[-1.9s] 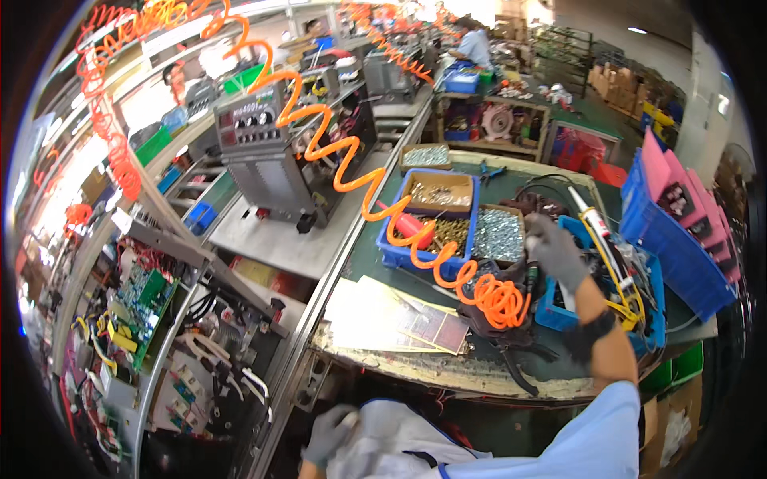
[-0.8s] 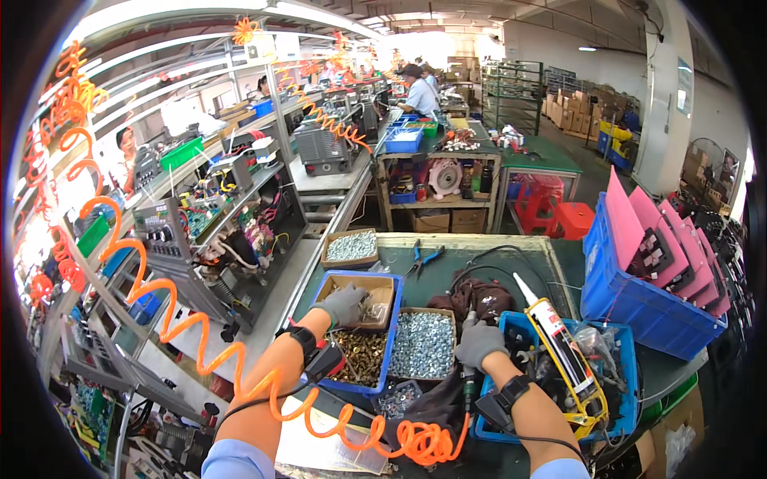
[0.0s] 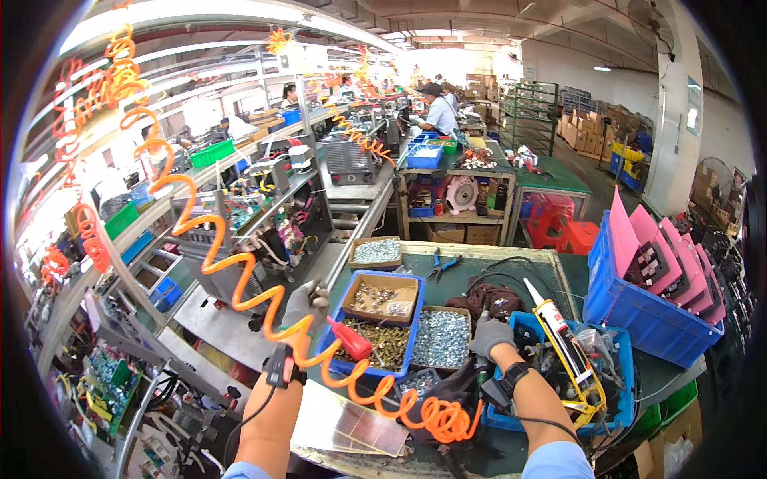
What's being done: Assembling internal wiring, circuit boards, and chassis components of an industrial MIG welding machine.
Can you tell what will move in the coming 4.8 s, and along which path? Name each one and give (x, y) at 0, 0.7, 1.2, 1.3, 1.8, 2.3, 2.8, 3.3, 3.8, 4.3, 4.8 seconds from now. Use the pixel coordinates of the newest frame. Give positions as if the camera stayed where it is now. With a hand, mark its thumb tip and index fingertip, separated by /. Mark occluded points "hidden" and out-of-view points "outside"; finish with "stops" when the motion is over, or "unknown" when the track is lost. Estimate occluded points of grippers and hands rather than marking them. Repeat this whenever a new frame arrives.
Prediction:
silver pneumatic screwdriver: (484, 347) (520, 316) (486, 413) (474, 437) (453, 445) (433, 452) outside outside outside outside outside
orange coiled air hose: (246, 287) (341, 232) (322, 258) (252, 316) (178, 294) (194, 297) (260, 284) (239, 294) (231, 315) (244, 315) (293, 306)
handful of small screws: (319, 295) (296, 404) (339, 351) hidden hidden hidden hidden hidden hidden hidden hidden
left hand: (313, 280)/(318, 279) (259, 383)/(294, 379) (319, 323)/(338, 329) (345, 309)/(353, 312) (378, 304)/(371, 299) (315, 282)/(318, 293) outside outside outside outside outside
right hand: (472, 341)/(489, 310) (500, 293)/(487, 293) (493, 412)/(463, 404) (484, 441)/(454, 429) (460, 466)/(435, 448) (450, 473)/(425, 452) outside outside outside outside outside

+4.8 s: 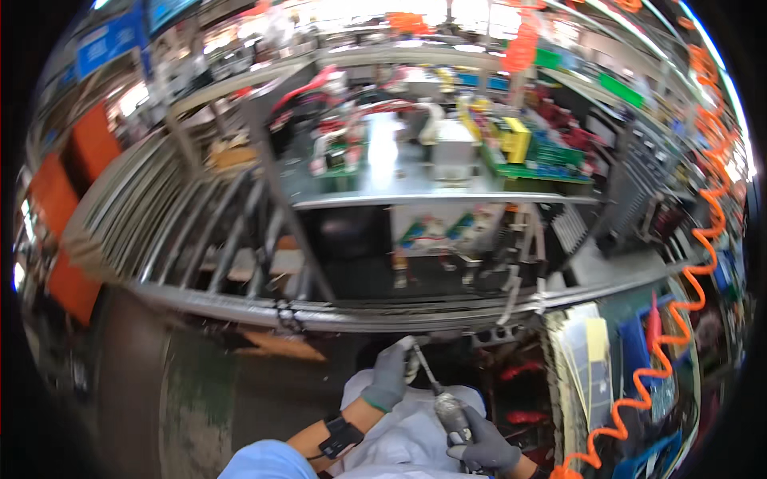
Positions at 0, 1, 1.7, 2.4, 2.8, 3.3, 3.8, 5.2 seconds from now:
silver pneumatic screwdriver: (453, 419) (466, 404) (455, 403) (442, 384) (434, 367) (430, 363) (434, 361) (435, 350)
orange coiled air hose: (700, 275) (697, 254) (691, 267) (669, 302) (654, 293) (639, 290) (656, 284) (657, 264)
white sleeved cable with lug: (518, 269) (518, 269) (518, 269) (518, 269) (518, 269) (518, 269) (495, 278) (467, 273)
left hand: (406, 338)/(424, 341) (383, 285)/(382, 281) (398, 282)/(407, 288) (399, 270)/(402, 270) (396, 273)/(396, 270) (404, 308)/(409, 298) (426, 323)/(444, 314) (430, 268)/(427, 263)
right hand: (448, 455)/(450, 407) (455, 441)/(470, 380) (448, 438)/(461, 378) (433, 413)/(443, 362) (424, 394)/(437, 342) (419, 386)/(434, 338) (422, 389)/(439, 336) (428, 372)/(431, 336)

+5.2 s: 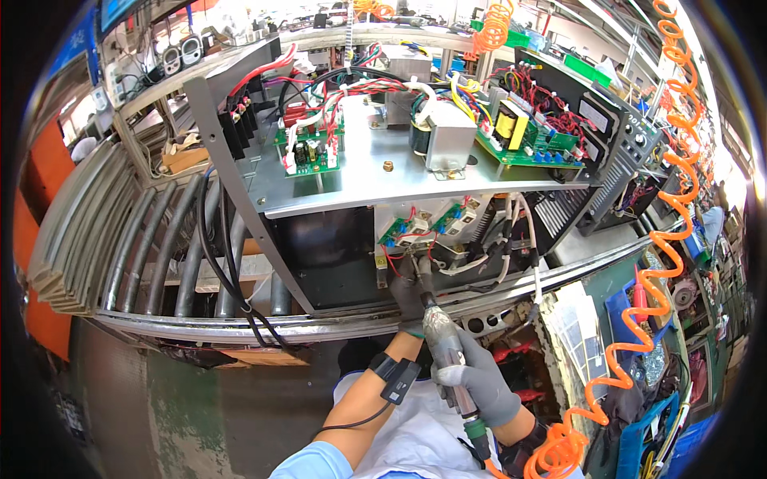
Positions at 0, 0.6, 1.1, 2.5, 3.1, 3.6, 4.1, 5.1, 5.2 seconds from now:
silver pneumatic screwdriver: (447, 350) (445, 350) (452, 348) (436, 346) (441, 344) (452, 361) (460, 387) stops
orange coiled air hose: (662, 251) (672, 252) (671, 233) (659, 238) (662, 241) (671, 263) (667, 288) (665, 293) (667, 285)
left hand: (424, 260)/(420, 255) (420, 259)/(419, 253) (420, 261)/(417, 256) (376, 244)/(405, 265) (382, 242)/(415, 262) (405, 274)/(415, 276) (413, 271)/(422, 286) (419, 288)/(420, 294) (417, 289)/(421, 296)
right hand: (446, 375)/(438, 334) (435, 384)/(449, 324) (441, 383)/(458, 315) (430, 368)/(423, 329) (436, 368)/(430, 324) (447, 391)/(446, 336) (453, 417)/(456, 366) (445, 425)/(463, 367) (446, 421)/(457, 365)

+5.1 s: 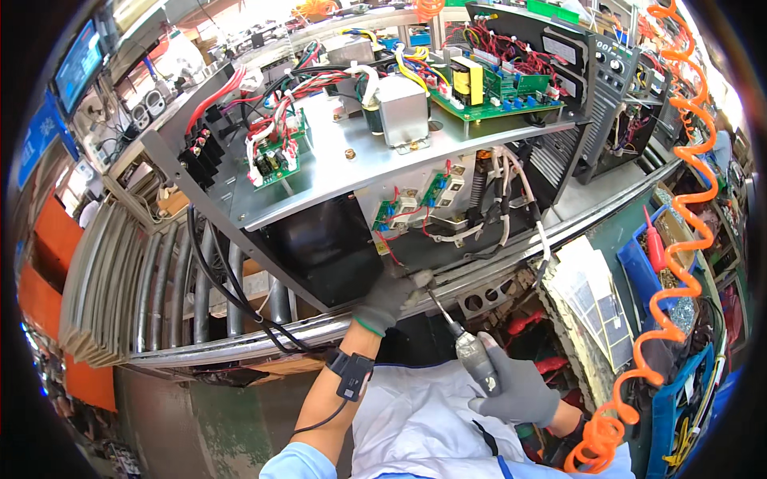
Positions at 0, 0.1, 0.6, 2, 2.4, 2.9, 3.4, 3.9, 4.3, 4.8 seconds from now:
silver pneumatic screwdriver: (479, 368) (479, 368) (479, 372) (462, 352) (457, 350) (450, 351) (460, 336) (455, 326) (457, 322) (458, 331)
orange coiled air hose: (683, 228) (683, 218) (688, 225) (678, 216) (680, 227) (674, 212) (673, 203) (664, 206) (673, 199) (677, 200)
thin red wire with ring terminal: (391, 253) (391, 253) (395, 249) (398, 248) (397, 249) (391, 245) (400, 233) (401, 222) stops
white sleeved cable with lug: (505, 232) (505, 232) (505, 232) (505, 232) (505, 231) (471, 228) stops
left hand: (427, 268)/(429, 274) (425, 270)/(430, 276) (408, 264)/(415, 263) (482, 282)/(481, 272) (479, 263)/(484, 257) (435, 227)/(446, 232) (429, 225)/(435, 223) (426, 223)/(431, 219) (432, 220)/(435, 219) (433, 229)/(437, 230)
right hand: (473, 404)/(485, 341) (473, 401)/(478, 340) (471, 409)/(479, 345) (448, 388)/(464, 325) (443, 390)/(461, 325) (437, 387)/(452, 319) (449, 375)/(460, 307) (446, 361)/(454, 299) (448, 357)/(453, 302) (443, 366)/(462, 301)

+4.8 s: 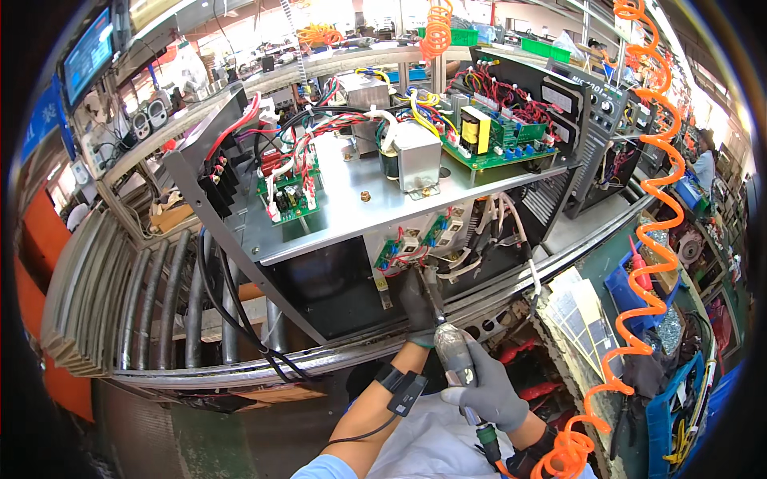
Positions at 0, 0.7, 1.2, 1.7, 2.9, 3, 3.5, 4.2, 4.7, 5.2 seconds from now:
silver pneumatic screwdriver: (455, 362) (455, 355) (457, 355) (464, 357) (461, 354) (460, 354) (455, 349) (456, 351) (487, 385) (488, 382)
orange coiled air hose: (657, 234) (655, 230) (653, 222) (657, 198) (650, 217) (647, 218) (651, 227) (645, 230) (671, 252) (651, 248)
left hand: (429, 267)/(432, 267) (422, 266)/(424, 262) (421, 263)/(424, 262) (427, 268)/(430, 270) (395, 267)/(417, 265) (392, 269)/(416, 265) (396, 267)/(412, 265) (408, 296)/(416, 293) (415, 283)/(432, 298) (435, 281)/(441, 301)
right hand: (444, 394)/(457, 334) (443, 393)/(460, 327) (445, 394)/(462, 327) (456, 391)/(465, 329) (459, 382)/(454, 334) (456, 382)/(454, 331) (449, 373)/(444, 329) (454, 379)/(444, 333) (487, 416)/(476, 367) (488, 422)/(493, 359)

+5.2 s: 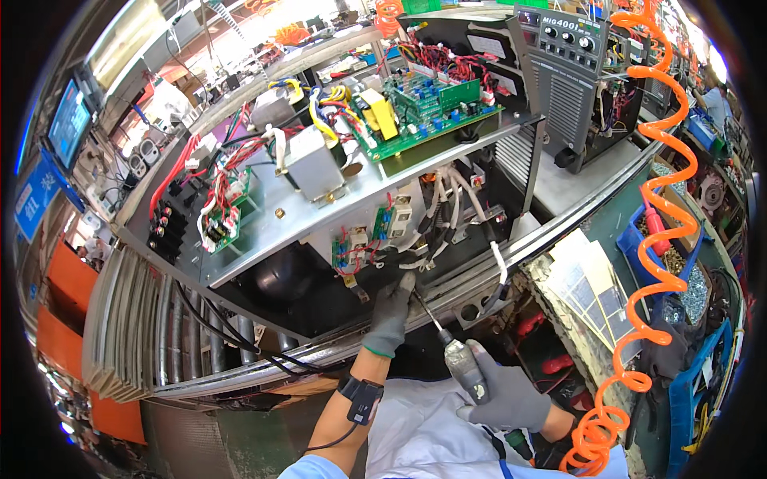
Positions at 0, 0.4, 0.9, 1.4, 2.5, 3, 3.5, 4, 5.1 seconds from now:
silver pneumatic screwdriver: (469, 374) (480, 375) (485, 381) (484, 385) (469, 364) (464, 362) (448, 356) (452, 353) (450, 349)
orange coiled air hose: (659, 210) (670, 190) (669, 184) (677, 175) (670, 171) (668, 168) (652, 195) (661, 196) (664, 173)
long white sleeved cable with lug: (490, 235) (490, 235) (490, 235) (490, 235) (490, 235) (490, 235) (490, 235) (491, 234) (461, 228)
left hand: (409, 268)/(421, 287) (418, 283)/(431, 302) (456, 310)/(457, 294) (436, 294)/(434, 285) (404, 247)/(407, 253) (405, 252)/(408, 256) (430, 293)/(426, 284) (522, 313)/(515, 273) (431, 248)/(431, 254)
right hand: (466, 417)/(477, 347) (478, 411)/(475, 351) (484, 414)/(477, 355) (482, 423)/(475, 361) (459, 397)/(467, 334) (454, 395)/(462, 334) (432, 394)/(452, 324) (435, 395)/(456, 325) (434, 387)/(453, 322)

